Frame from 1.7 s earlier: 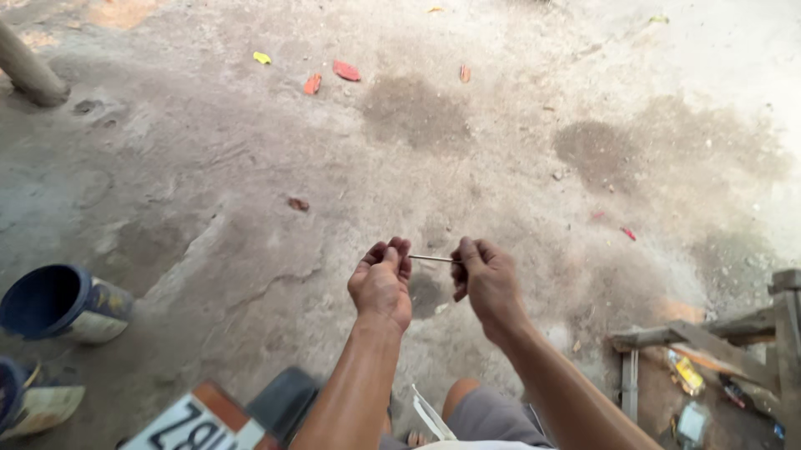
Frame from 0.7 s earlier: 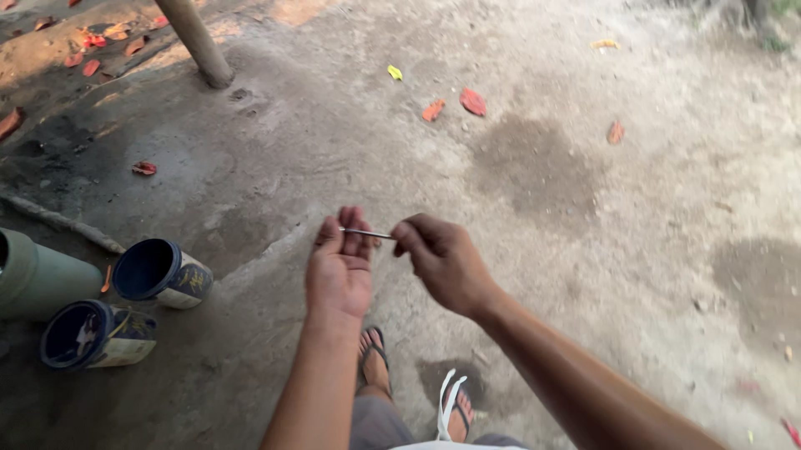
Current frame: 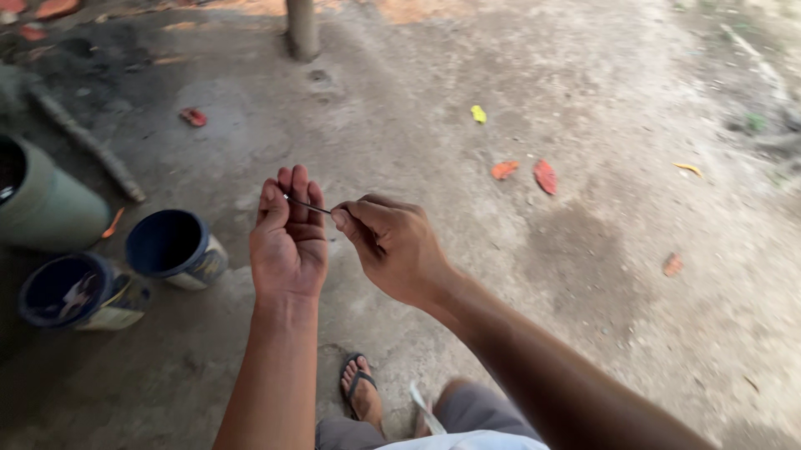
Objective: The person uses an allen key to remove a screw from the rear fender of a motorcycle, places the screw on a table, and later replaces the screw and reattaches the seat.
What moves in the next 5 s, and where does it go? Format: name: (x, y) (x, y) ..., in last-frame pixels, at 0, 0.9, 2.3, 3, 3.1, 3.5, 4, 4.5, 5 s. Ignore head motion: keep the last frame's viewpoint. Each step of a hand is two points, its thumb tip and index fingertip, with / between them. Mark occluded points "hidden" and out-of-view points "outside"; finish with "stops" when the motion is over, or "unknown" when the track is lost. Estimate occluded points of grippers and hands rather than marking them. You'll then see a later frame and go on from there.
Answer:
silver allen key: (310, 206) (243, 256) (48, 321) outside outside outside outside outside outside
left hand: (269, 191)/(273, 184) (181, 295)/(191, 271) outside outside outside outside outside outside outside
right hand: (337, 214)/(344, 221) (258, 226)/(255, 234) (64, 284)/(58, 300) outside outside outside outside outside outside

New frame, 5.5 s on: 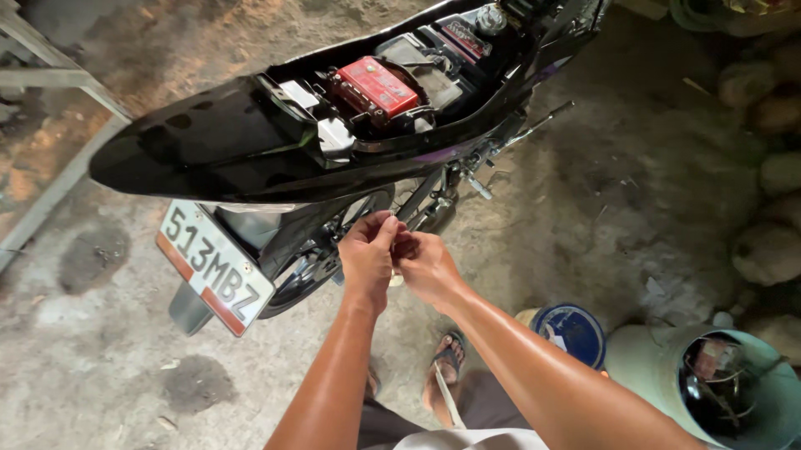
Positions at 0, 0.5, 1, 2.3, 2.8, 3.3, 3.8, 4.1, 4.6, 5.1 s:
silver allen key: (394, 235) (362, 162) (360, 90) (343, 31) (345, 37) (344, 39) (335, 35) (335, 32) (341, 37) (331, 55)
left hand: (391, 221)/(392, 216) (363, 150)/(362, 147) (357, 90)/(355, 81) (343, 29)/(333, 22) (338, 25)/(329, 19) (343, 29)/(327, 32) (330, 34)/(326, 30) (327, 32)/(323, 32) (342, 35)/(327, 37) (312, 74)/(328, 85)
right hand: (389, 256)/(383, 252) (371, 186)/(362, 182) (363, 119)/(351, 110) (331, 53)/(327, 57) (330, 63)/(328, 59) (325, 64)/(331, 65) (326, 63)/(325, 67) (324, 73)/(329, 77) (327, 76)/(331, 81) (325, 84)/(321, 79)

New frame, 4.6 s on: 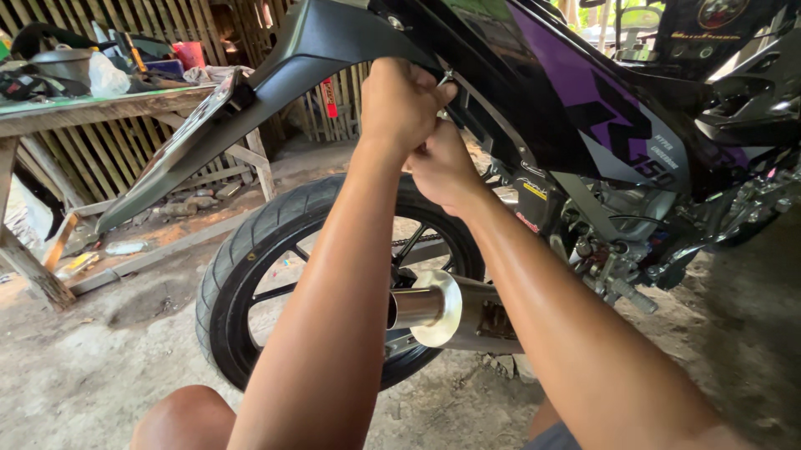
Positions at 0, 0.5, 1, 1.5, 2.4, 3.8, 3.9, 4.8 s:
silver allen key: (442, 95) (412, 110) (425, 108) (428, 100) (424, 98) (404, 126) (406, 133) (411, 128)
left hand: (445, 95)/(421, 91) (376, 133)/(389, 155) (388, 131)/(399, 145) (401, 128)/(411, 127) (395, 119)/(412, 149) (382, 143)/(389, 125) (383, 136)/(398, 127) (397, 146)/(388, 129)
right hand: (397, 146)/(398, 154) (384, 148)/(383, 141) (399, 144)/(407, 137) (413, 102)/(404, 118) (418, 90)/(408, 109) (418, 88)/(416, 108) (416, 93)/(415, 114) (420, 101)/(422, 127)

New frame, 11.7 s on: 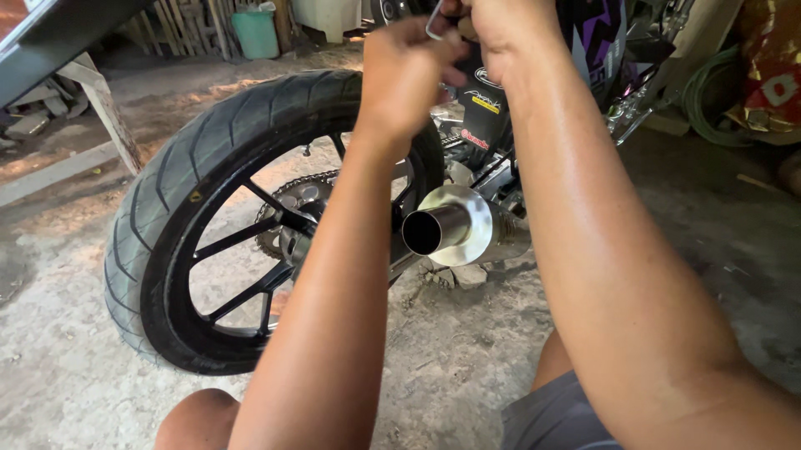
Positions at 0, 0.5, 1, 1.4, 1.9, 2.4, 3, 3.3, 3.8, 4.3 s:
silver allen key: (434, 16) (447, 14) (455, 4) (459, 10) (467, 4) (462, 11) (444, 13) (435, 22) outside (450, 10)
left hand: (440, 34)/(447, 26) (424, 21)/(445, 41) (443, 26)/outside (433, 6)/(469, 41) (448, 6)/(479, 22) (453, 20)/(447, 20) (413, 14)/(459, 11) (444, 20)/(443, 19) outside/(441, 7) outside

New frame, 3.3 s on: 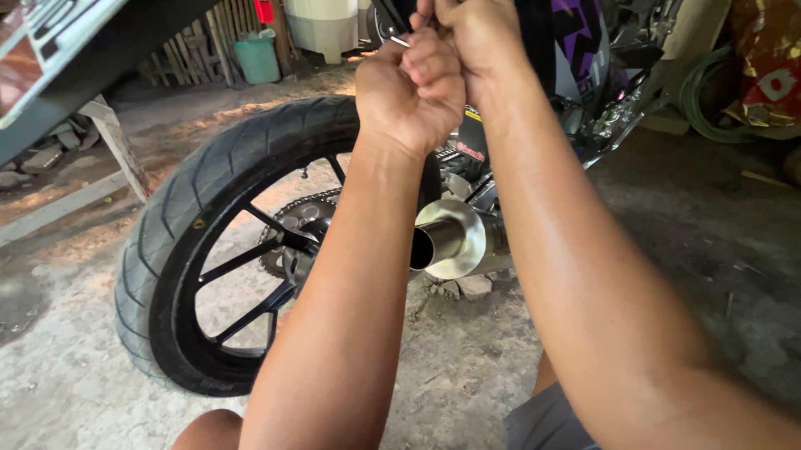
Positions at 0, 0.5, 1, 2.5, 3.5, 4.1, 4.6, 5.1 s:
silver allen key: (405, 39) (419, 16) (420, 27) (437, 12) (434, 11) (441, 12) (448, 115) (487, 172)
left hand: (414, 37)/(413, 37) (398, 5)/(408, 26) (407, 9)/(416, 7) (426, 34)/(440, 26) (416, 46)/(439, 49) (420, 51)/(436, 55) (436, 119)/(462, 144) (439, 126)/(443, 147)
right hand: (434, 3)/(434, 1) outside/(427, 1) (437, 14)/(429, 3) outside outside/(428, 6) outside/(433, 11) (461, 92)/(447, 107) (511, 139)/(498, 152)

